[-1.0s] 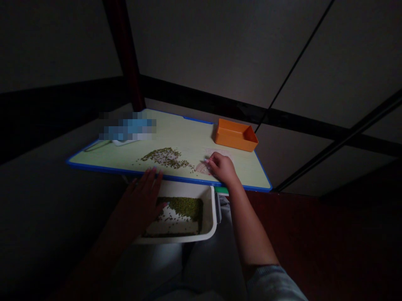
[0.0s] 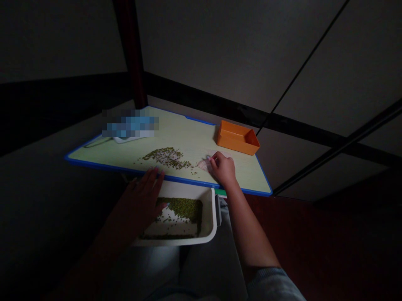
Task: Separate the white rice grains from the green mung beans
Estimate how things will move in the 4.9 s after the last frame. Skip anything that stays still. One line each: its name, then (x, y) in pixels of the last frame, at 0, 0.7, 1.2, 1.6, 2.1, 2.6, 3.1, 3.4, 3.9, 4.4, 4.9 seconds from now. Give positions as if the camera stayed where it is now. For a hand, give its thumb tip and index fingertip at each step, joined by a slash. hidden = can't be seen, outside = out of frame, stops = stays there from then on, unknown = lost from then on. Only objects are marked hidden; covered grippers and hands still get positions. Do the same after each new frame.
clear pink triangle ruler: (203, 164) (205, 162) (217, 157) (200, 150) (191, 155) (200, 164) (207, 164) (215, 170) (211, 168) stops
right hand: (210, 158)/(212, 161) (211, 156)/(212, 160) (225, 149)/(226, 155) (201, 145)/(206, 146) (191, 149)/(194, 151) (199, 157)/(202, 160) (211, 157)/(211, 161) (218, 163)/(218, 169) (216, 162)/(216, 166) stops

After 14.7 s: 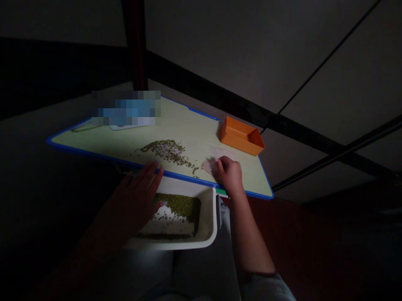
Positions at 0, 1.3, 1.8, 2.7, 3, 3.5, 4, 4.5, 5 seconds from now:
clear pink triangle ruler: (210, 166) (209, 171) (207, 169) (213, 163) (225, 160) (230, 154) (246, 165) (213, 168) (203, 170)
right hand: (216, 160)/(215, 166) (214, 164)/(214, 171) (212, 163)/(212, 169) (221, 160)/(220, 153) (232, 160)/(233, 154) (241, 159)/(233, 151) (254, 165)/(245, 171) (219, 164)/(215, 162) (209, 165)/(205, 169)

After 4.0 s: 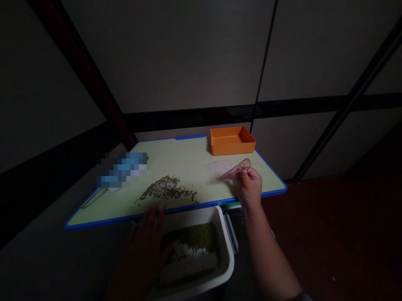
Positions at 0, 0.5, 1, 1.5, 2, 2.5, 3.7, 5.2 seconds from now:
clear pink triangle ruler: (236, 171) (208, 186) (200, 193) (199, 192) (206, 185) (204, 188) (206, 185) (215, 171)
right hand: (242, 168)/(239, 176) (212, 180)/(209, 180) (204, 186)/(203, 191) (201, 185)/(202, 189) (209, 180)/(211, 184) (207, 181)/(209, 186) (208, 179)/(211, 183) (218, 170)/(225, 171)

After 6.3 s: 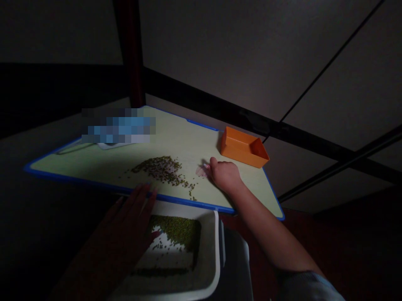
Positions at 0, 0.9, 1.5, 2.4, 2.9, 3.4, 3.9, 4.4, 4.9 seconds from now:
clear pink triangle ruler: (203, 171) (203, 179) (202, 182) (202, 181) (201, 181) (199, 183) (197, 182) (198, 183) (197, 188)
right hand: (206, 167)/(212, 166) (206, 174)/(207, 173) (205, 175)/(205, 179) (207, 173)/(207, 176) (204, 174)/(205, 175) (202, 175)/(203, 177) (201, 175)/(202, 177) (201, 176)/(202, 178) (199, 180)/(202, 180)

